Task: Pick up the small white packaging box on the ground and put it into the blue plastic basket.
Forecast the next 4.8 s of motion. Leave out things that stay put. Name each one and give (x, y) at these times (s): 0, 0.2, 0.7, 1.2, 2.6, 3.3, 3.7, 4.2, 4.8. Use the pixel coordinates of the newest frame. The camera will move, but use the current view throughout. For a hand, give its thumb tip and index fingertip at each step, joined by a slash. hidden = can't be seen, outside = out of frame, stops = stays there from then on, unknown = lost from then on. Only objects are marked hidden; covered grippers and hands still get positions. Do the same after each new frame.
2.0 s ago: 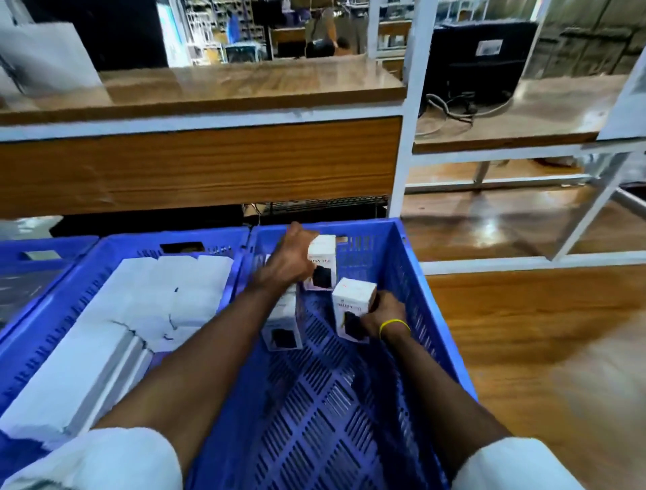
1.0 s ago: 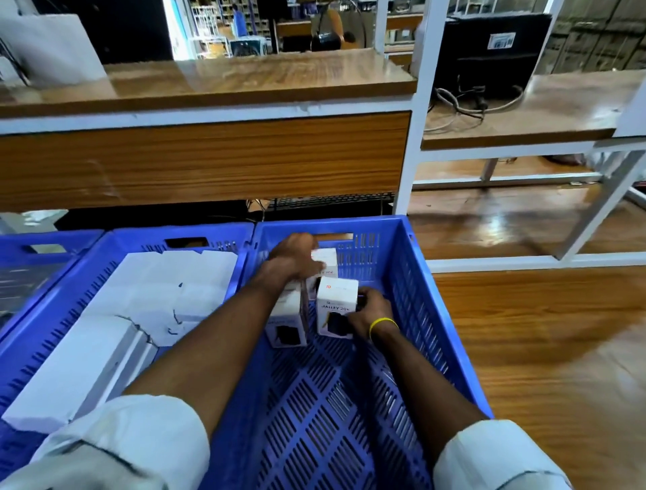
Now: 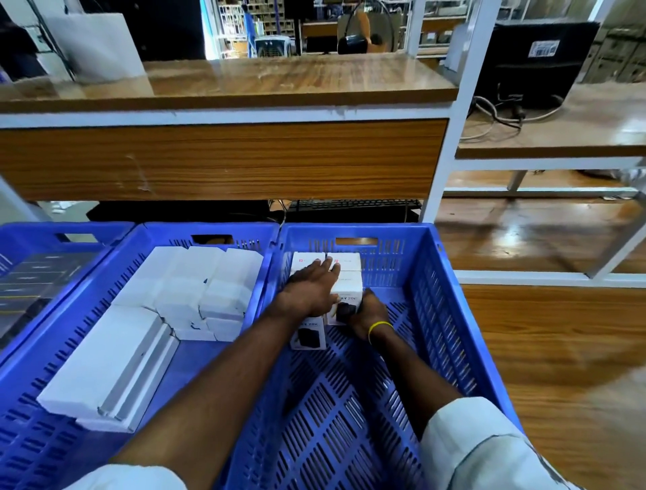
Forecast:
left hand: (339, 293)/(337, 258) (341, 282)/(332, 246) (130, 307)/(121, 292) outside outside outside outside outside outside
right hand: (356, 307)/(362, 301) (361, 307)/(373, 294) (190, 258)/(178, 222) outside outside outside outside outside outside

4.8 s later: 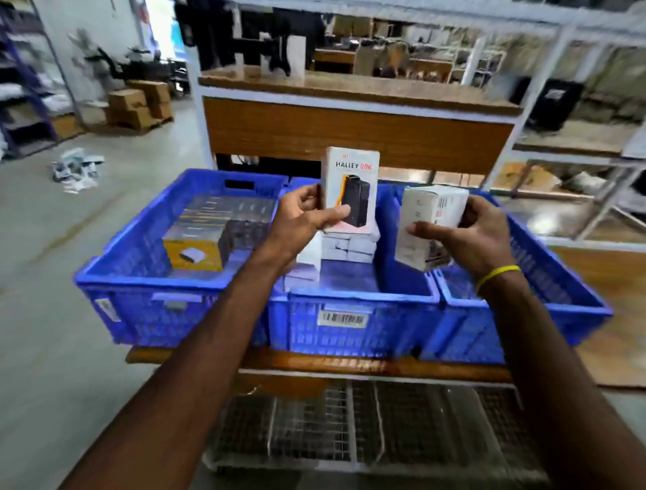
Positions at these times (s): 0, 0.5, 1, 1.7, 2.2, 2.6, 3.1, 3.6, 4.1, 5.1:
small white power bank box: (350, 190) (457, 187) (478, 193) (445, 239) (440, 247) stops
small white power bank box: (430, 226) (529, 221) (516, 242) (491, 264) (490, 264) (497, 220) (497, 196) (493, 201) (463, 215) (457, 222)
left hand: (347, 213)/(335, 197) (454, 206)/(443, 189) (477, 200)/(465, 175) (448, 245)/(441, 220) (438, 246)/(439, 219) (492, 197)/(495, 211) (485, 193)/(471, 190) (501, 192)/(496, 184) (449, 204)/(457, 204) (446, 207)/(449, 208)
right hand: (411, 229)/(432, 208) (529, 223)/(528, 211) (516, 245)/(513, 236) (494, 265)/(487, 263) (494, 270)/(487, 262) (521, 234)/(490, 207) (517, 222)/(500, 200) (485, 217)/(489, 206) (460, 231)/(463, 220) (459, 231)/(466, 222)

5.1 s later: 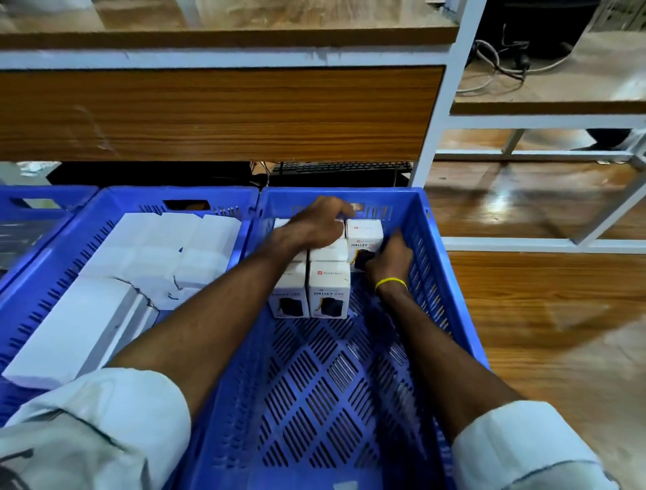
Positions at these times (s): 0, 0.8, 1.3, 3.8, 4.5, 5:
left hand: (334, 227)/(351, 220) outside unknown
right hand: (368, 258)/(383, 239) outside outside outside outside unknown

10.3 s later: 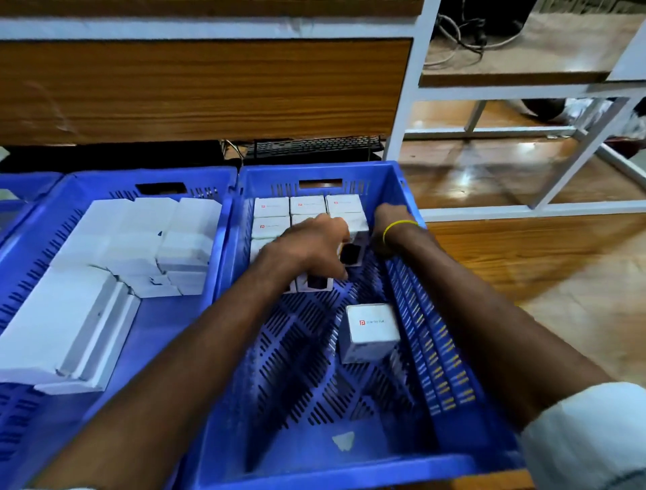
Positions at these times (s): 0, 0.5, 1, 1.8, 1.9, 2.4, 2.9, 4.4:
small white power bank box: (367, 332) (362, 315) (329, 254) (369, 253) (373, 255) (354, 263) stops
left hand: (346, 277)/(345, 237) (337, 322)/(364, 299) (281, 288)/(324, 210) (361, 274)/(355, 200) (364, 272)/(368, 213) (335, 273)/(342, 236) (334, 265)/(343, 221) (314, 222)/(288, 198)
right hand: (375, 241)/(384, 225) (373, 261)/(393, 268) (352, 246)/(340, 255) (376, 285)/(394, 258) (376, 283)/(393, 261) (364, 270)/(377, 260) (351, 278)/(364, 264) (363, 200)/(346, 210)

